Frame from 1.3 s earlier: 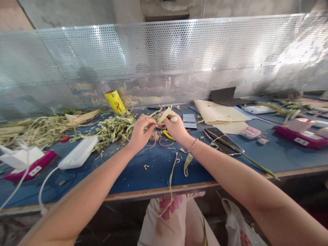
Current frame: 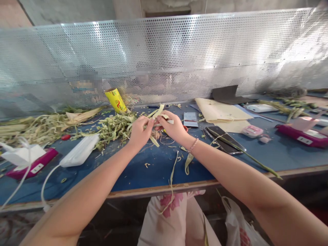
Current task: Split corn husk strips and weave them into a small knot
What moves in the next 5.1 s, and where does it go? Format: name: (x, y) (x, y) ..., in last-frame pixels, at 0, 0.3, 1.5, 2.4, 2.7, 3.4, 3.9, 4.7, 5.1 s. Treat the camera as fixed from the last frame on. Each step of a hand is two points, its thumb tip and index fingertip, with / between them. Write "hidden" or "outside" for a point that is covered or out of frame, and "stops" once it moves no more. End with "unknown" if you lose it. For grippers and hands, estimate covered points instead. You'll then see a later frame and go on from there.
left hand: (153, 120)/(151, 128) (155, 121)/(151, 128) (150, 124)/(150, 131) (144, 116)/(146, 125) (141, 115)/(141, 123) (154, 125)/(154, 126) (152, 126)/(151, 130) (149, 122)/(149, 125) (153, 120)/(154, 122)
right hand: (157, 118)/(156, 120) (158, 119)/(156, 122) (157, 122)/(155, 120) (158, 123)/(158, 124) (158, 120)/(155, 121) (159, 122)/(159, 124) (162, 118)/(163, 120) (157, 127)/(154, 119) (158, 117)/(157, 119)

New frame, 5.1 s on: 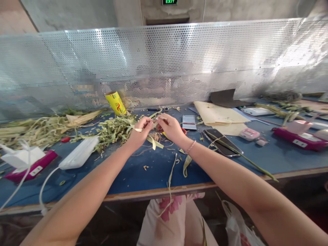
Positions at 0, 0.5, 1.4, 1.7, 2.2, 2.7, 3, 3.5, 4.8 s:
pale green corn husk strips: (154, 126) (157, 127) (156, 125) (155, 126) (153, 123) (152, 121) (148, 121) (147, 121) (154, 120)
left hand: (153, 123)/(153, 125) (156, 127)/(154, 131) (155, 127)/(151, 124) (153, 124)/(147, 122) (151, 121)/(143, 119) (151, 121)/(145, 120) (148, 119)/(142, 120) (149, 120)/(143, 119) (150, 121)/(148, 127)
right hand: (157, 119)/(156, 122) (162, 114)/(163, 118) (159, 122)/(161, 128) (156, 125)/(158, 125) (155, 130)/(156, 113) (156, 125)/(154, 125) (156, 131)/(145, 131) (154, 131)/(145, 128) (154, 126)/(149, 126)

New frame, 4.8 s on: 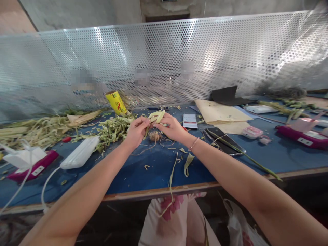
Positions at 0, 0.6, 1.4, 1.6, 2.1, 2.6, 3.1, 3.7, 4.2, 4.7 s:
pale green corn husk strips: (154, 119) (153, 121) (155, 119) (155, 120) (156, 122) (157, 122) (154, 122) (155, 128) stops
left hand: (150, 120)/(148, 126) (150, 121)/(150, 124) (154, 125)/(152, 128) (153, 124)/(151, 128) (154, 129)/(154, 131) (158, 131)/(153, 135) (155, 122)/(150, 132) (156, 126)/(153, 133) (153, 125)/(150, 133) (153, 128)/(149, 134)
right hand: (154, 125)/(149, 125) (155, 125)/(152, 126) (158, 117)/(157, 115) (159, 117)/(158, 118) (156, 121)/(154, 125) (155, 122)/(155, 124) (154, 123)/(155, 125) (153, 124)/(149, 125) (156, 124)/(152, 123) (155, 127)/(153, 122)

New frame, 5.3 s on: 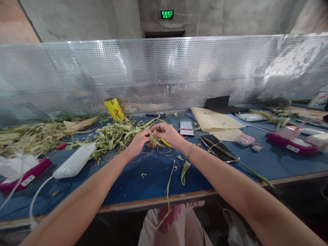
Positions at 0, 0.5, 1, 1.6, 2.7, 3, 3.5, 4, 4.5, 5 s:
pale green corn husk strips: (152, 135) (152, 133) (152, 131) (152, 131) (153, 131) (152, 131) (150, 130) (147, 131) stops
left hand: (150, 138)/(149, 140) (149, 137)/(148, 133) (151, 134)/(148, 132) (148, 132)/(146, 132) (151, 132)/(151, 132) (151, 132)/(150, 133) (146, 129)/(145, 131) unknown
right hand: (152, 134)/(151, 131) (153, 131)/(155, 133) (155, 130)/(156, 130) (154, 131)/(156, 130) (153, 131)/(155, 135) (153, 131)/(153, 133) (155, 129)/(150, 127) (150, 136)/(144, 129) (148, 138)/(146, 126) (153, 133)/(151, 121)

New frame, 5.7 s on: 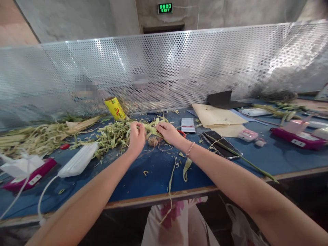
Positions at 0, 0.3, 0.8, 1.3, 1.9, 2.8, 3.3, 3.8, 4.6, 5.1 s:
left hand: (145, 123)/(141, 126) (150, 125)/(148, 128) (152, 125)/(152, 130) (154, 126)/(151, 129) (151, 125)/(149, 129) stops
right hand: (155, 126)/(160, 132) (155, 125)/(160, 130) (154, 127)/(157, 130) (156, 127)/(158, 130) (155, 128)/(156, 131) (154, 127)/(157, 130) (153, 128)/(157, 131) (154, 127)/(156, 130) (159, 121)/(160, 123) (156, 128)/(157, 130)

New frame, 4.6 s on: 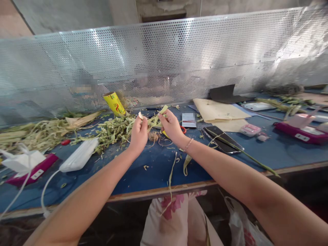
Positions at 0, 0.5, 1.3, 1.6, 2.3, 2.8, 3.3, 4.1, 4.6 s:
left hand: (146, 117)/(147, 123) (149, 121)/(148, 124) (146, 119)/(146, 123) (144, 117)/(143, 123) (148, 119)/(146, 123) (153, 127)/(157, 126) (156, 126)/(155, 126) (155, 127)/(152, 126) (151, 122)/(149, 127)
right hand: (158, 115)/(159, 118) (156, 123)/(156, 125) (155, 120)/(155, 123) (154, 120)/(154, 123) (157, 117)/(158, 121) (154, 121)/(157, 123) (153, 124)/(155, 126) (153, 124)/(158, 125) (151, 124)/(156, 129)

